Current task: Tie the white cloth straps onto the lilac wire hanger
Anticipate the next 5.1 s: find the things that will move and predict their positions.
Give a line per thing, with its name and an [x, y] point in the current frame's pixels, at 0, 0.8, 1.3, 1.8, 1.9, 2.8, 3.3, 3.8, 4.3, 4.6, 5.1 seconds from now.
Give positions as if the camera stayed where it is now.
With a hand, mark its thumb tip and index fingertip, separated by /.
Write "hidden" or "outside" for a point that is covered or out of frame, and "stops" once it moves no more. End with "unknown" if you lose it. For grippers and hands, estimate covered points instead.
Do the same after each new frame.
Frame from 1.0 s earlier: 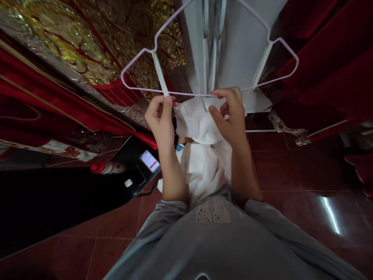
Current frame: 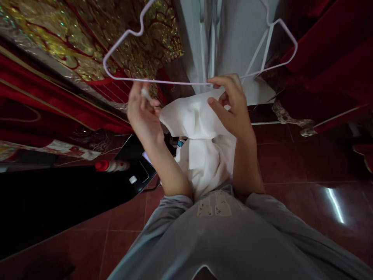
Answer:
lilac wire hanger: [203, 40] [200, 37] [197, 39] [195, 38] [198, 39] [215, 36] [221, 35] [225, 31] [223, 34] [220, 35] [210, 36]
white garment with straps: [202, 138] [208, 138] [208, 141] [207, 136] [207, 137] [207, 141] [206, 140] [206, 142] [208, 141] [208, 142] [211, 138]
left hand: [132, 96]/[137, 80] [163, 79]/[173, 85] [162, 79]/[171, 87] [164, 81]/[173, 88] [164, 81]/[173, 88] [139, 99]/[130, 88] [88, 57]/[69, 41] [129, 51]/[99, 6] [131, 62]/[120, 43] [144, 73]/[154, 77] [142, 67]/[158, 81]
right hand: [210, 101]/[207, 85] [247, 94]/[251, 79] [257, 77]/[257, 68] [310, 16]/[294, 15] [317, 29]/[289, 35] [235, 96]/[251, 51] [230, 98]/[245, 53] [233, 100]/[244, 54] [226, 102]/[237, 57] [230, 100]/[235, 58] [319, 45]/[322, 29]

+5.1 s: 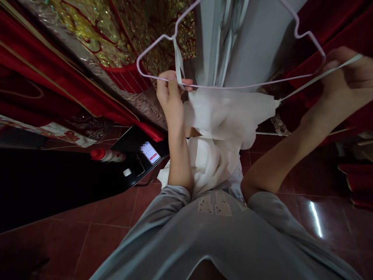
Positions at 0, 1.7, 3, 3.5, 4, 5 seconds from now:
lilac wire hanger: [233, 44] [246, 46] [226, 43] [236, 45] stops
left hand: [165, 62]/[175, 77] [176, 74]/[185, 95] [174, 74]/[183, 83] [179, 75]/[185, 84] [177, 72]/[186, 83] [134, 52]/[132, 34]
right hand: [325, 67]/[329, 54] [222, 105]/[214, 90] unknown

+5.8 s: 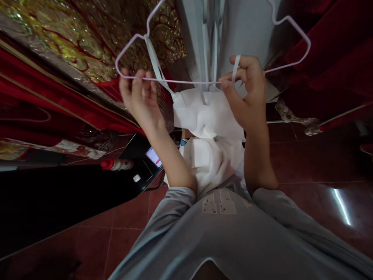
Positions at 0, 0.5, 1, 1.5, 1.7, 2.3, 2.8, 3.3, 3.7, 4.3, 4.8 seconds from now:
lilac wire hanger: [214, 39] [204, 37] [212, 35] [211, 36] [211, 38] [226, 34] [217, 41] [211, 41] [199, 40] stops
left hand: [134, 80]/[126, 71] [142, 78]/[149, 74] [132, 77]/[153, 77] [144, 77]/[155, 83] [145, 78]/[157, 83] [155, 81]/[165, 82] [120, 51]/[164, 46] [134, 89]/[139, 82] [168, 78]/[174, 78] [160, 73]/[170, 81] [158, 72]/[168, 83]
right hand: [225, 85]/[228, 62] [286, 68]/[297, 44] [327, 27]/[314, 21] [276, 20]/[283, 14] [261, 58]/[258, 47] [216, 99]/[211, 87] [217, 98]/[213, 88] [212, 103]/[207, 88] [208, 100]/[203, 84] [261, 87]/[263, 73] [279, 36]/[275, 20]

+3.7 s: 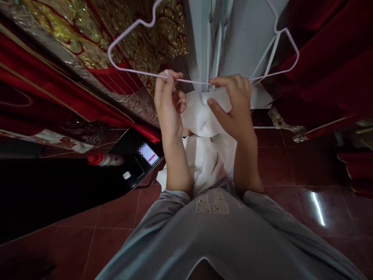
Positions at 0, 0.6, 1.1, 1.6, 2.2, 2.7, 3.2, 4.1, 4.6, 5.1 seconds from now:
lilac wire hanger: [207, 39] [210, 37] [210, 39] [220, 38] [229, 39] [231, 38] [233, 39] [226, 41] [228, 41] [232, 35]
left hand: [172, 74]/[178, 75] [164, 68]/[174, 78] [162, 66]/[172, 79] [170, 72]/[178, 79] [131, 87]/[142, 86] [115, 70]/[111, 54] [121, 35]/[140, 46] [159, 18]/[153, 39] [156, 71]/[164, 73] [159, 69]/[166, 75]
right hand: [211, 100]/[207, 84] [261, 93]/[264, 79] [282, 45]/[281, 30] [312, 62]/[302, 58] [238, 78]/[249, 53] [243, 78]/[256, 52] [239, 79]/[245, 60] [238, 79]/[240, 69] [235, 81]/[240, 64] [304, 69]/[329, 47]

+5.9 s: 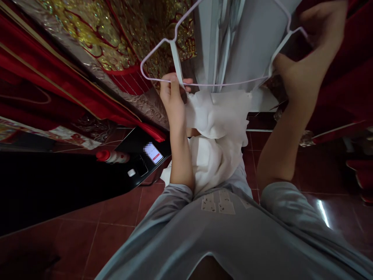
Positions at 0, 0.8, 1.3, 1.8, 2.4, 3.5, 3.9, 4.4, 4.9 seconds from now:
lilac wire hanger: [232, 45] [234, 45] [230, 45] [229, 45] [228, 44] [232, 43] [233, 43] [231, 44] [249, 41]
left hand: [168, 69]/[178, 80] [174, 80]/[183, 93] [113, 26]/[158, 14] unknown

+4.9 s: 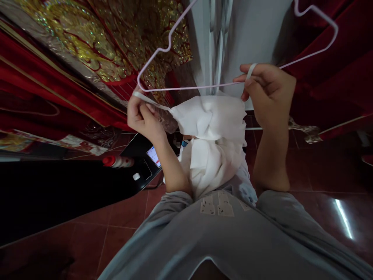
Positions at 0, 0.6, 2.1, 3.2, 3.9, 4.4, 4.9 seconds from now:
lilac wire hanger: [235, 42] [244, 41] [223, 46] [229, 46] [226, 51] [223, 47] [213, 48]
left hand: [142, 103]/[143, 94] [171, 70]/[169, 57] [139, 78]/[156, 92] [147, 78]/[158, 92] [173, 90]/[180, 96] [108, 47]/[159, 30] [176, 87]/[183, 87]
right hand: [244, 83]/[241, 73] [256, 73]/[248, 67] [306, 52]/[316, 35] [268, 66]/[284, 18] [213, 105]/[216, 89] [217, 102]/[218, 87] [209, 105]/[211, 87]

